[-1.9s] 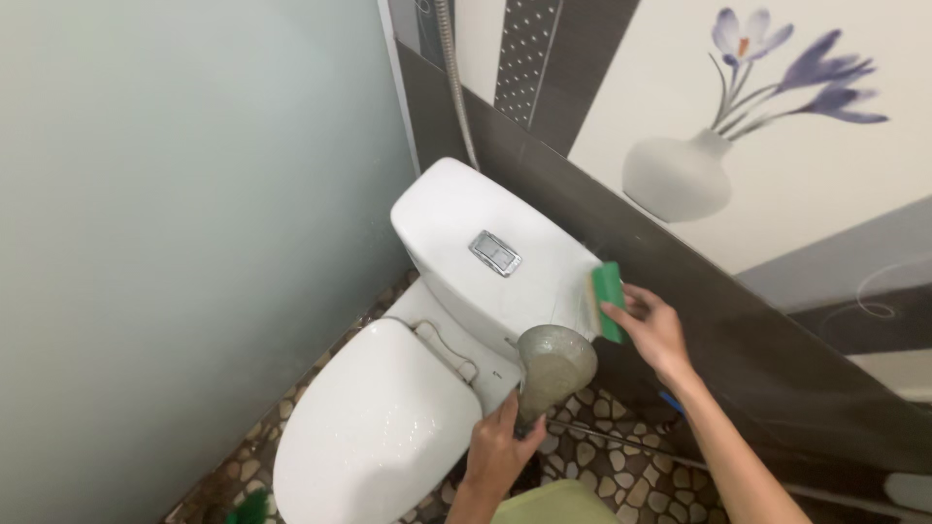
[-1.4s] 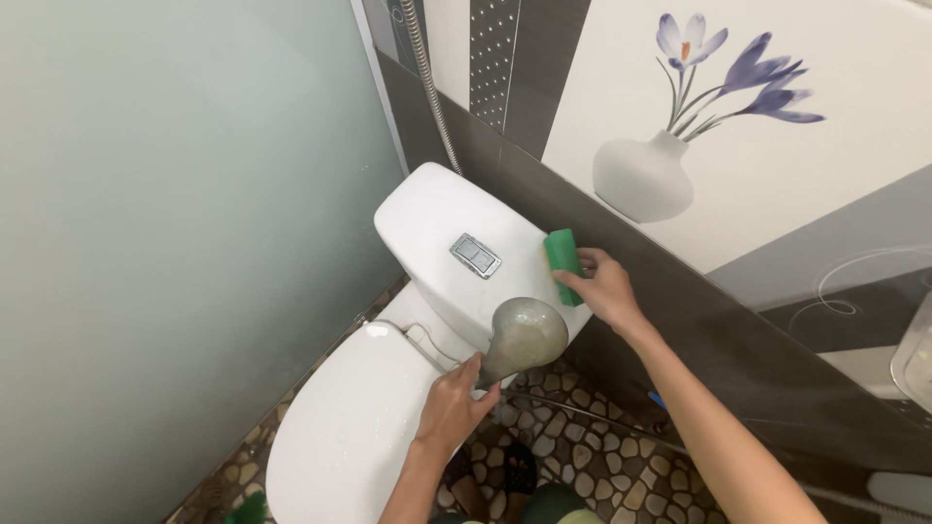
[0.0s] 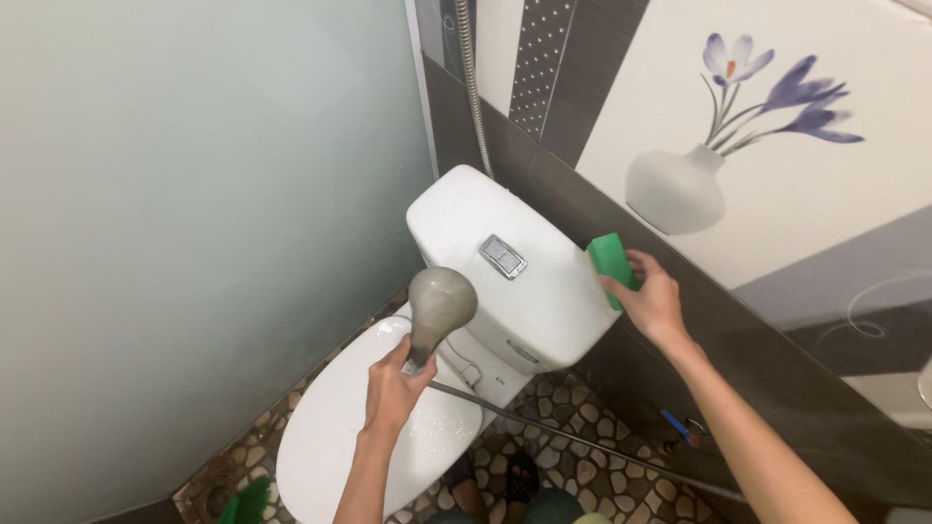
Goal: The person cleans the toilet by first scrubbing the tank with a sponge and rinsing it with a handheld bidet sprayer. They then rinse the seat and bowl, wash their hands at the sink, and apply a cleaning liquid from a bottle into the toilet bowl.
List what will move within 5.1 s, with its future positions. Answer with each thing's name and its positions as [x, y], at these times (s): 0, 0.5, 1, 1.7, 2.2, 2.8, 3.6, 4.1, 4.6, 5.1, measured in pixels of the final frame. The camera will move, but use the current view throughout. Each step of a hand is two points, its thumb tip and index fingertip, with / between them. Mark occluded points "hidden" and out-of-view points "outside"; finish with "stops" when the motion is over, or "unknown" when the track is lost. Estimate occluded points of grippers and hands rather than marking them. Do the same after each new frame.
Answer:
green sponge: [612, 266] [504, 238] [471, 253] [485, 188] [507, 210] [546, 251] [603, 287] [554, 225] [484, 234] [600, 270]
metal handheld shower head with hose: [438, 309] [439, 374] [420, 365] [396, 360] [420, 356] [476, 384] [523, 363] [481, 336] [459, 332] [469, 341]
left hand: [432, 360]/[412, 331] [430, 420]/[406, 389] [412, 410]/[392, 384] [400, 403]/[379, 380] [420, 400]/[398, 377] [459, 424]/[442, 400] [504, 405]/[485, 376] [473, 387]/[455, 361] [463, 385]/[447, 370] [469, 393]/[455, 371]
right hand: [603, 281]/[630, 255] [504, 261]/[515, 228] [474, 282]/[487, 248] [474, 214]/[487, 186] [504, 227]/[517, 198] [541, 273]/[556, 249] [601, 315]/[614, 280] [546, 255]/[555, 221] [490, 258]/[493, 222] [593, 290]/[611, 266]

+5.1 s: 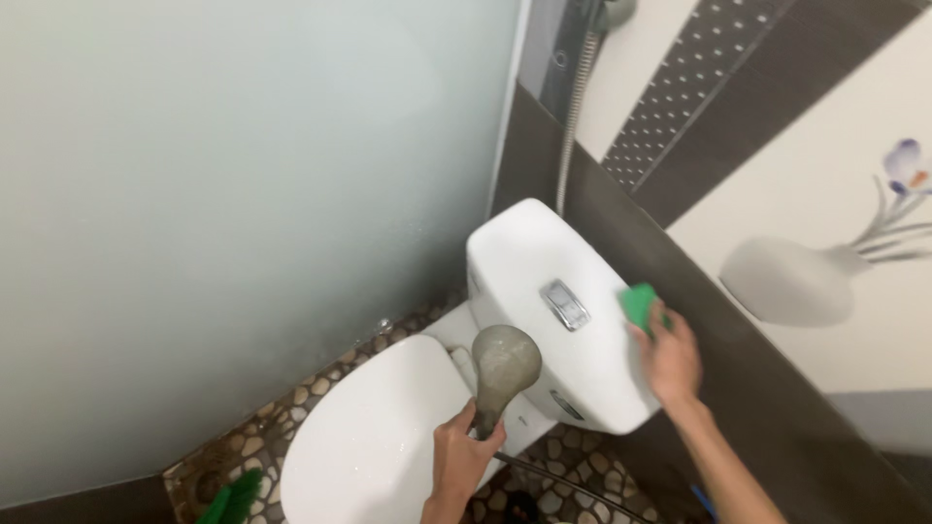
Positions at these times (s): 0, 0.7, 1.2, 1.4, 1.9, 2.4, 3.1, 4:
green sponge: [641, 307] [575, 282] [685, 366] [679, 347] [645, 304] [503, 222] [558, 329] [651, 363]
metal handheld shower head with hose: [502, 368] [508, 368] [597, 365] [614, 379] [592, 380] [482, 310] [475, 351] [563, 429]
left hand: [499, 424]/[484, 398] [505, 423]/[492, 402] [574, 416]/[554, 383] [584, 424]/[567, 390] [557, 428]/[543, 394] [472, 361]/[453, 338] [468, 404]/[460, 386] [543, 474]/[521, 438]
right hand: [632, 327]/[653, 304] [570, 306]/[584, 274] [689, 392]/[701, 365] [677, 369]/[694, 337] [639, 328]/[655, 295] [521, 256]/[520, 223] [569, 363]/[576, 319] [652, 385]/[661, 348]

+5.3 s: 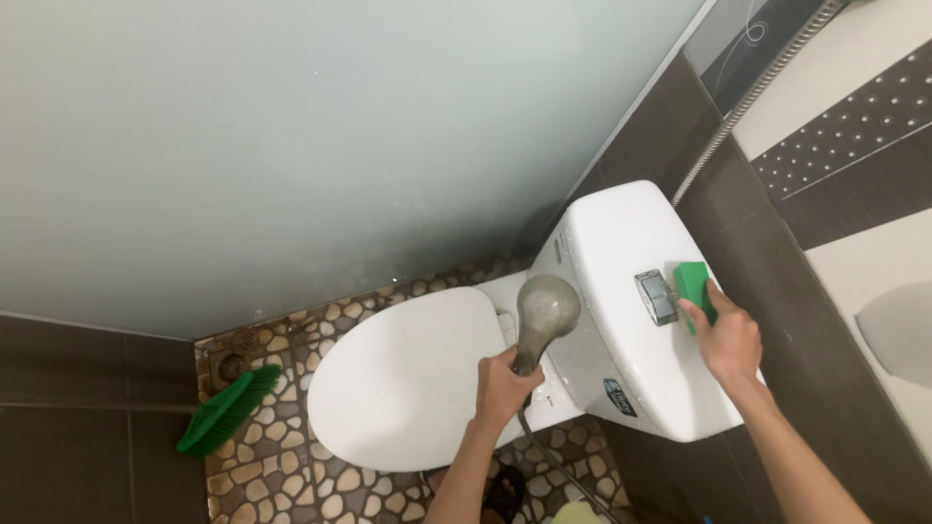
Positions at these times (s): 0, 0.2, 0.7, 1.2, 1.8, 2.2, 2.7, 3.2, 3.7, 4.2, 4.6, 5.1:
green sponge: [693, 291] [695, 281] [723, 277] stops
metal handheld shower head with hose: [543, 316] [544, 340] [563, 394] [580, 452] [641, 427] [599, 384] [617, 429] [594, 441] [587, 420] [615, 394] [528, 370] [392, 369]
left hand: [539, 368]/[529, 363] [542, 393]/[532, 381] [551, 448]/[527, 418] [527, 470]/[529, 438] [572, 431]/[579, 406] [537, 403]/[540, 382] [568, 464]/[562, 442] [547, 471]/[546, 459] [545, 465]/[544, 453] [571, 500]/[557, 473] [322, 442]/[340, 446] [197, 410]/[221, 422]
right hand: [679, 306]/[711, 283] [681, 301]/[717, 274] [731, 324]/[745, 307] [641, 411]/[618, 409] [715, 442]/[690, 433] [651, 398]/[645, 391] [677, 437]/[668, 432] [657, 453]/[636, 445] [558, 449]/[546, 447] [594, 415]/[615, 428] [513, 400]/[521, 408] [384, 408]/[403, 413]

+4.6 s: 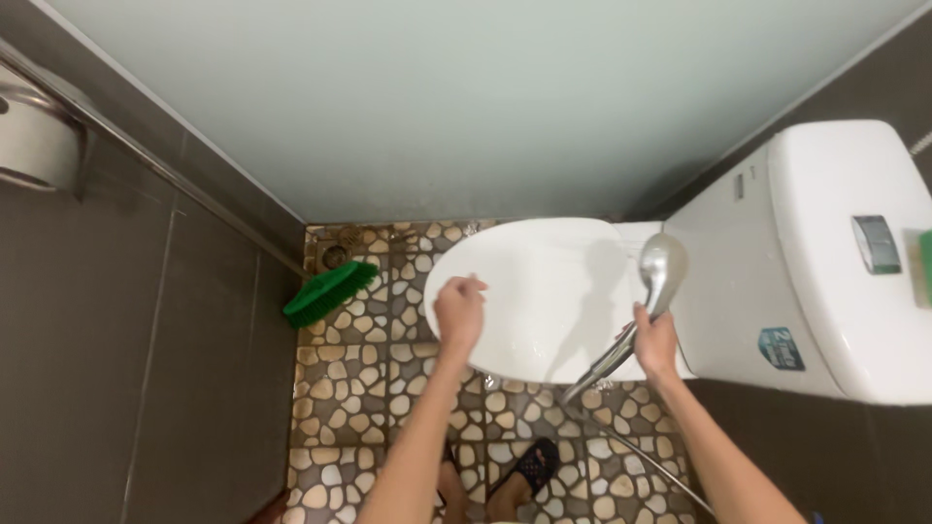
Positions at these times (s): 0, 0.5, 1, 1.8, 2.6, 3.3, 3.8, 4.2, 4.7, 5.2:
metal handheld shower head with hose: [660, 282] [532, 243] [501, 248] [536, 290] [579, 312] hidden hidden hidden hidden hidden
left hand: [474, 276]/[483, 287] [372, 215]/[385, 235] [348, 205]/[359, 226] [345, 234]/[352, 250] [380, 252]/[389, 264] outside outside [626, 90]/[636, 130] [467, 130]/[494, 164] [486, 148]/[510, 176]
right hand: [638, 305]/[637, 319] [518, 275]/[530, 287] [476, 271]/[489, 288] [506, 306]/[521, 306] [544, 333]/[553, 341] outside unknown

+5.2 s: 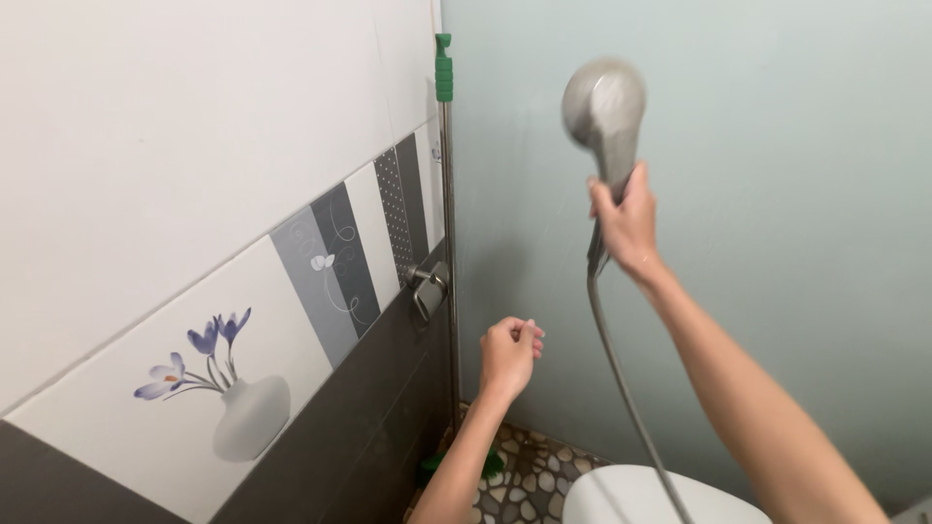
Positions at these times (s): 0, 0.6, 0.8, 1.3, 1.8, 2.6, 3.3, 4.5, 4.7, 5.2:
metal handheld shower head with hose: [609, 122] [579, 296] [569, 325] [654, 383] [704, 413] [534, 366] [543, 363] [572, 415] [559, 412] [519, 376]
toilet brush with orange grip: hidden hidden hidden hidden hidden [635, 387] [635, 387] [653, 391] [603, 380] [532, 356]
left hand: [530, 320]/[538, 334] [548, 408]/[555, 421] [551, 431]/[557, 446] [562, 461]/[568, 474] [605, 452]/[609, 462] [544, 379]/[528, 390] [556, 376]/[551, 388] [562, 426]/[553, 428] [568, 433]/[559, 432] [535, 393]/[525, 397]
right hand: [593, 180]/[612, 182] [569, 331]/[587, 338] [559, 361]/[576, 367] [639, 413]/[651, 420] [683, 435]/[693, 448] [531, 395]/[540, 396] [563, 393]/[565, 393] [662, 394]/[665, 401] [600, 391]/[604, 387] [544, 367]/[544, 372]

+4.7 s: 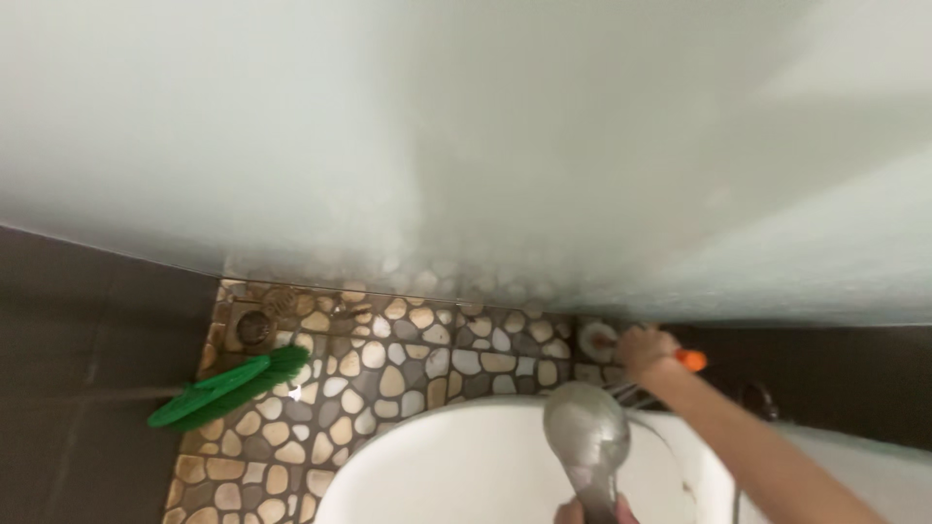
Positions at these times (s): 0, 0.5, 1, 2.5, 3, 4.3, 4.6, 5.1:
metal handheld shower head with hose: [588, 442] [526, 449] [420, 434] [362, 421] [369, 422] [339, 491] [335, 500] [332, 485]
toilet brush with orange grip: [641, 349] [535, 375] [489, 331] [438, 291] [436, 299] [392, 287] stops
left hand: [618, 490]/[598, 484] [572, 494]/[549, 497] [459, 480]/[437, 487] [405, 458]/[380, 458] [413, 460]/[386, 465] outside outside outside
right hand: [635, 365]/[635, 351] [556, 382]/[557, 391] [532, 345]/[537, 351] [477, 279]/[481, 278] [476, 283]/[475, 273] [469, 508]/[459, 501] [476, 501]/[468, 487] [477, 472]/[452, 466]

